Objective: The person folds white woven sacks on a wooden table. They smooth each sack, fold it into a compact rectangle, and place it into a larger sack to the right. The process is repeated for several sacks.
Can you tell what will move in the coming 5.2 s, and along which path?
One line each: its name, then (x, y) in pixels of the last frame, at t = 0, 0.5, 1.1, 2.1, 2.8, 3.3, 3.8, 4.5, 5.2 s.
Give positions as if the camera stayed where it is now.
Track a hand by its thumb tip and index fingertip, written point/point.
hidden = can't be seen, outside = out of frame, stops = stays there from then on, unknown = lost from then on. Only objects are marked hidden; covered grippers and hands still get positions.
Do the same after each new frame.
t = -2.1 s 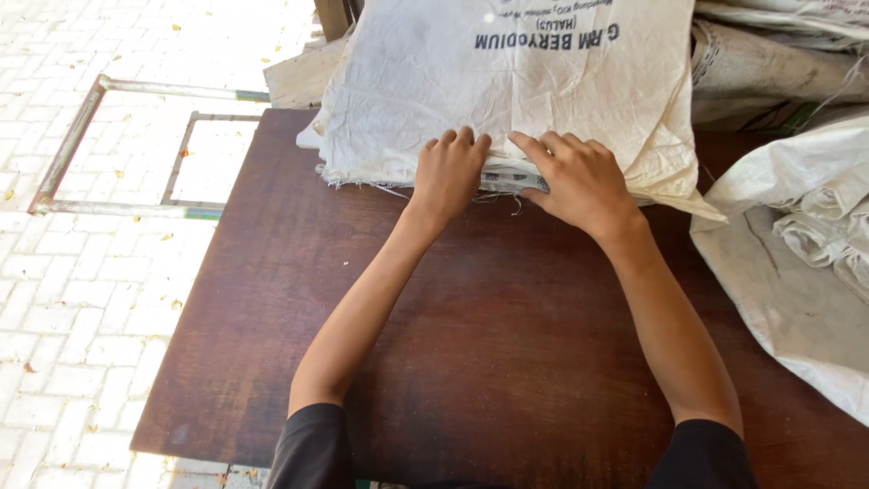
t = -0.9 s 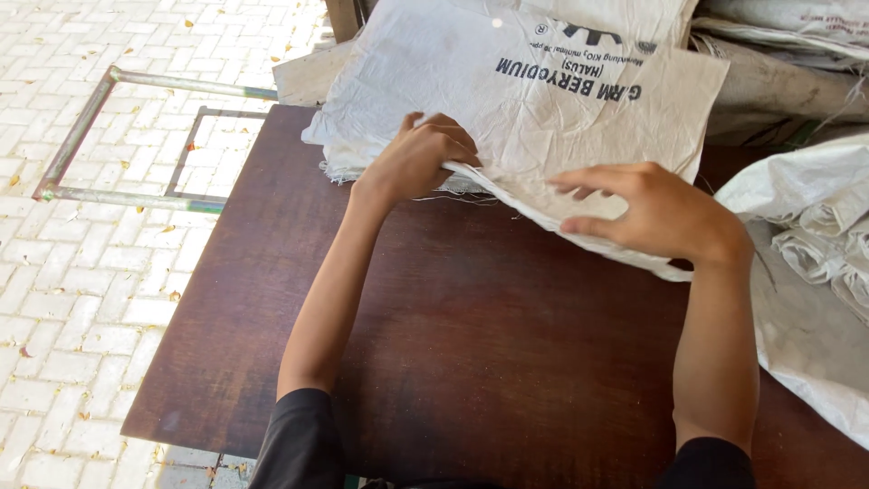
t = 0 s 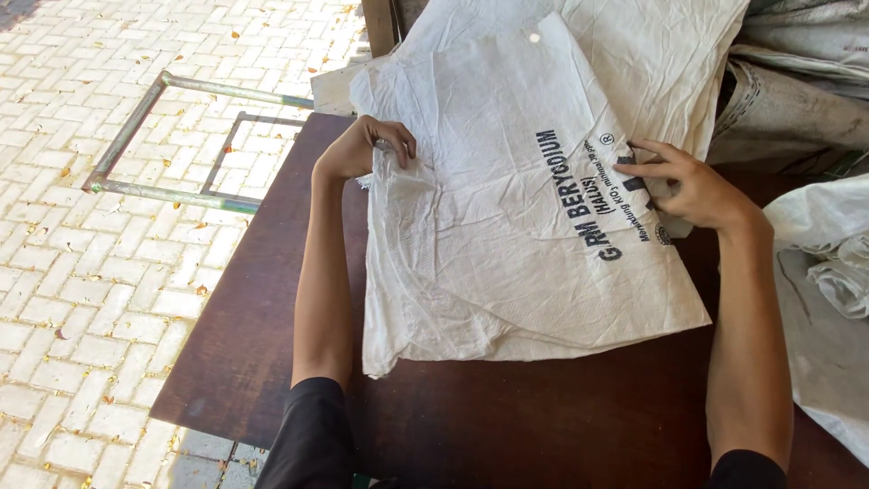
white woven sack with dark printed logo: (509, 211) (504, 102) (473, 136) (540, 256) (538, 261) (526, 273) (534, 268) (550, 273) (533, 266)
left hand: (399, 181)/(404, 168) (363, 149)/(364, 137) (367, 178)/(346, 171) (478, 141)/(485, 103) (539, 195)/(535, 146) (505, 407)/(526, 356) (509, 401)/(520, 331) (501, 375)/(510, 320) (483, 330)/(483, 311)
right hand: (649, 207)/(618, 171) (631, 170)/(652, 192) (600, 158)/(612, 170) (522, 438)/(519, 349) (517, 394)/(495, 336) (499, 405)/(490, 348) (549, 320)/(565, 271) (606, 312)/(610, 301) (585, 304)/(586, 270)

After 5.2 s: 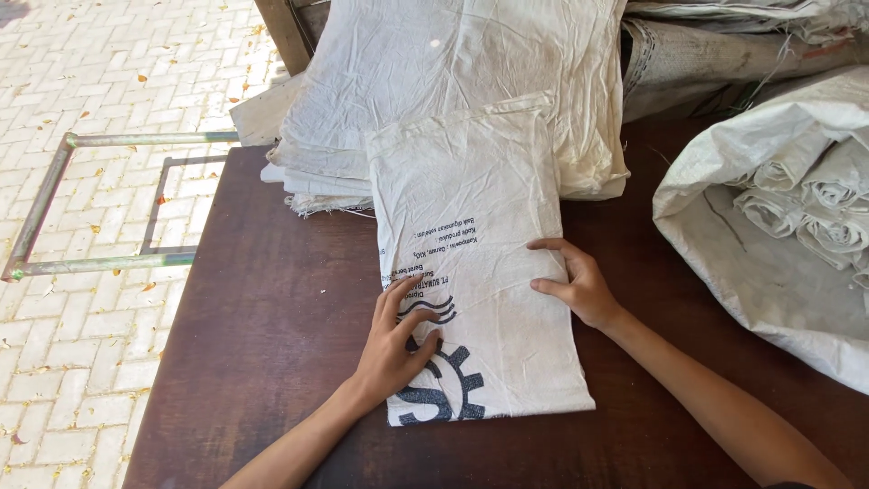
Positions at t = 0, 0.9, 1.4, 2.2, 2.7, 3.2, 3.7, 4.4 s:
white woven sack with dark printed logo: (475, 261) (501, 247) (491, 241) (490, 229) (493, 226) (493, 223) (500, 210) (502, 203)
left hand: (437, 335)/(433, 316) (452, 409)/(454, 375) (455, 392)/(468, 369) (450, 386)/(460, 341) (446, 372)/(458, 349) (427, 363)/(458, 326) (414, 351)/(426, 313) (422, 346)/(442, 298)
right hand: (533, 287)/(528, 253) (549, 269)/(552, 235) (506, 345)/(507, 332) (499, 365)/(485, 355) (510, 363)/(485, 353) (495, 363)/(476, 351) (491, 373)/(470, 366) (510, 353)/(486, 342)

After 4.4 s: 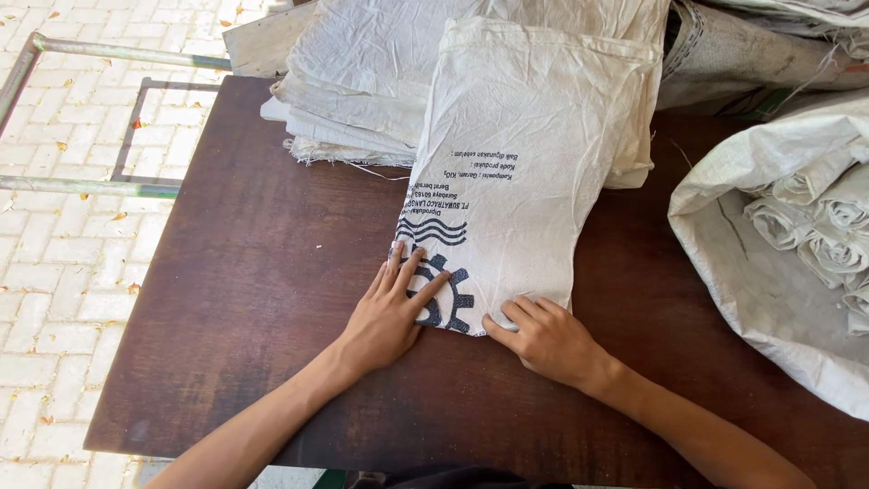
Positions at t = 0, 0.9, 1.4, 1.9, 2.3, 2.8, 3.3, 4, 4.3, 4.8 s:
white woven sack with dark printed logo: (523, 177) (484, 181) (484, 174) (495, 166) (491, 166) (491, 167) (490, 200) (485, 189) (479, 190) (479, 195)
left hand: (420, 316)/(447, 269) (438, 331)/(448, 310) (428, 321)/(446, 298) (415, 304)/(446, 270) (420, 313)/(452, 278) (430, 300)/(435, 264) (425, 255)/(386, 232) (390, 215)/(386, 202) (427, 213)/(396, 189) (405, 198)/(378, 172)
right hand: (509, 333)/(486, 319) (500, 335)/(497, 331) (514, 317)/(528, 319) (512, 314)/(521, 316) (518, 312)/(521, 307) (528, 314)/(524, 311) (523, 348)/(519, 339) (520, 346)/(514, 340) (509, 351)/(495, 326) (498, 336)/(473, 319)

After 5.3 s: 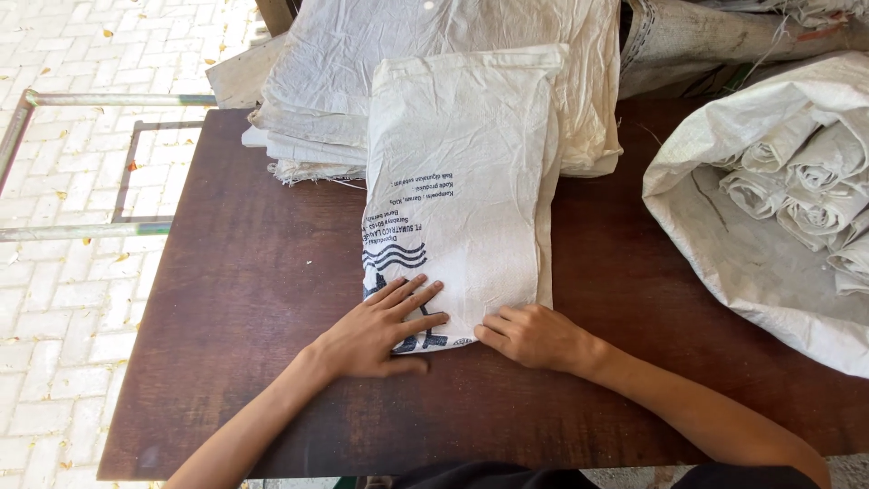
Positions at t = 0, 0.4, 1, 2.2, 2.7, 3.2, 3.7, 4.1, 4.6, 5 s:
white woven sack with dark printed logo: (462, 200) (463, 195) (466, 191) (459, 198) (459, 198) (457, 201) (479, 212) (469, 206) (474, 202) (476, 203)
left hand: (427, 376)/(447, 316) (413, 345)/(434, 340) (420, 358)/(426, 332) (425, 356)/(426, 335) (408, 350)/(421, 331) (418, 348)/(418, 338) (417, 365)/(418, 346) (415, 343)/(415, 331) (434, 344)/(436, 324) (434, 344)/(436, 316)
right hand: (490, 342)/(481, 328) (491, 324)/(490, 316) (486, 330)/(492, 325) (484, 331)/(493, 326) (485, 343)/(489, 322) (484, 348)/(486, 328) (482, 346)/(489, 341) (474, 349)/(480, 337) (478, 329)/(489, 325) (484, 335)/(489, 317)

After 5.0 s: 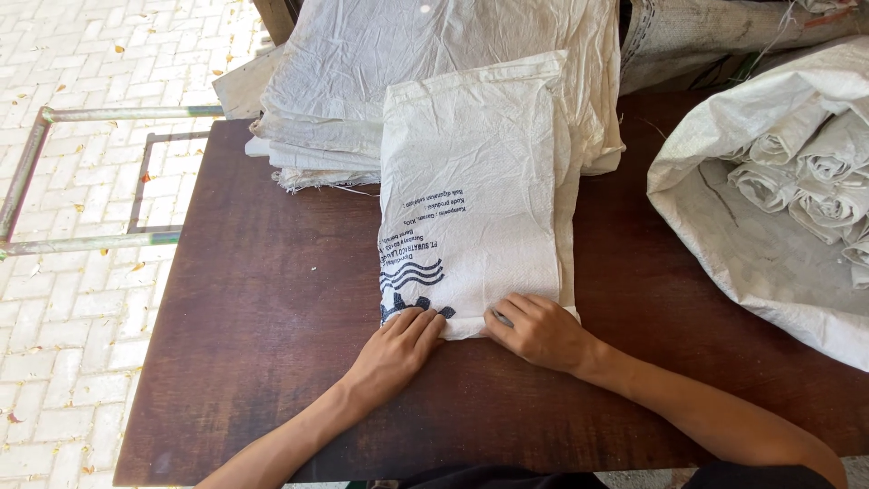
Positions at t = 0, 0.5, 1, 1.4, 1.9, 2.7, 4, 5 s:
white woven sack with dark printed logo: (475, 201) (474, 208) (465, 225) (464, 237) (472, 245) (467, 260) (449, 271) (456, 285)
left hand: (437, 342)/(438, 315) (438, 349)/(444, 319) (432, 361)/(442, 340) (439, 372)/(455, 348) (423, 373)/(451, 341) (442, 381)/(460, 348) (425, 369)/(425, 342) (414, 373)/(421, 340)
right hand: (487, 333)/(491, 314) (487, 330)/(479, 315) (481, 360)/(479, 325) (477, 368)/(479, 340) (475, 372)/(476, 344) (474, 377)/(477, 344) (473, 367)/(471, 332) (480, 361)/(473, 335)

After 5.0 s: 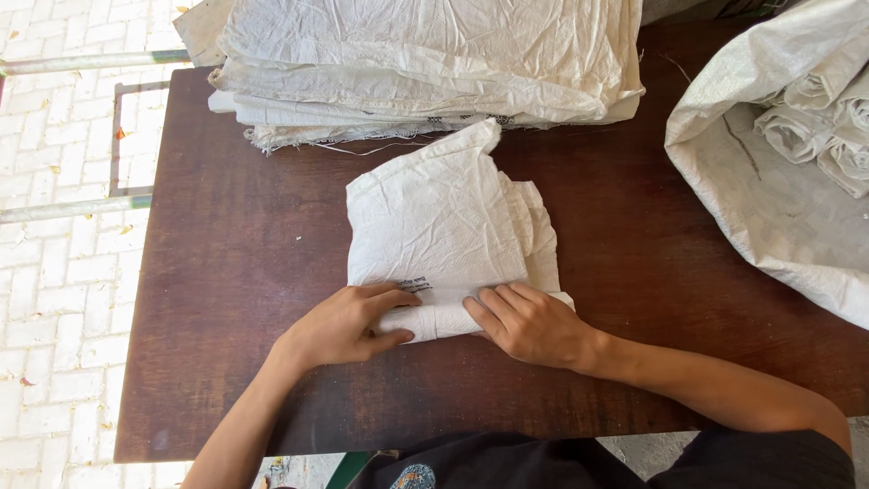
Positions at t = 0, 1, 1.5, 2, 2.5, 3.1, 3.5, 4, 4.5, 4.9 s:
white woven sack with dark printed logo: (451, 247) (448, 266) (449, 269) (449, 275) (455, 274) (448, 290) (452, 280) (456, 290) (452, 293) (458, 299)
left hand: (410, 342)/(416, 307) (414, 354)/(420, 305) (417, 356)/(434, 309) (417, 347)/(434, 293) (425, 346)/(444, 297) (420, 329)/(454, 299) (413, 342)/(435, 282) (422, 341)/(433, 273) (416, 344)/(422, 277) (411, 347)/(417, 282)
right hand: (479, 325)/(471, 298) (483, 323)/(466, 300) (484, 335)/(476, 309) (471, 341)/(455, 302) (483, 332)/(467, 289) (480, 341)/(468, 287) (472, 335)/(461, 277) (479, 340)/(467, 273) (485, 340)/(467, 275) (489, 342)/(467, 275)

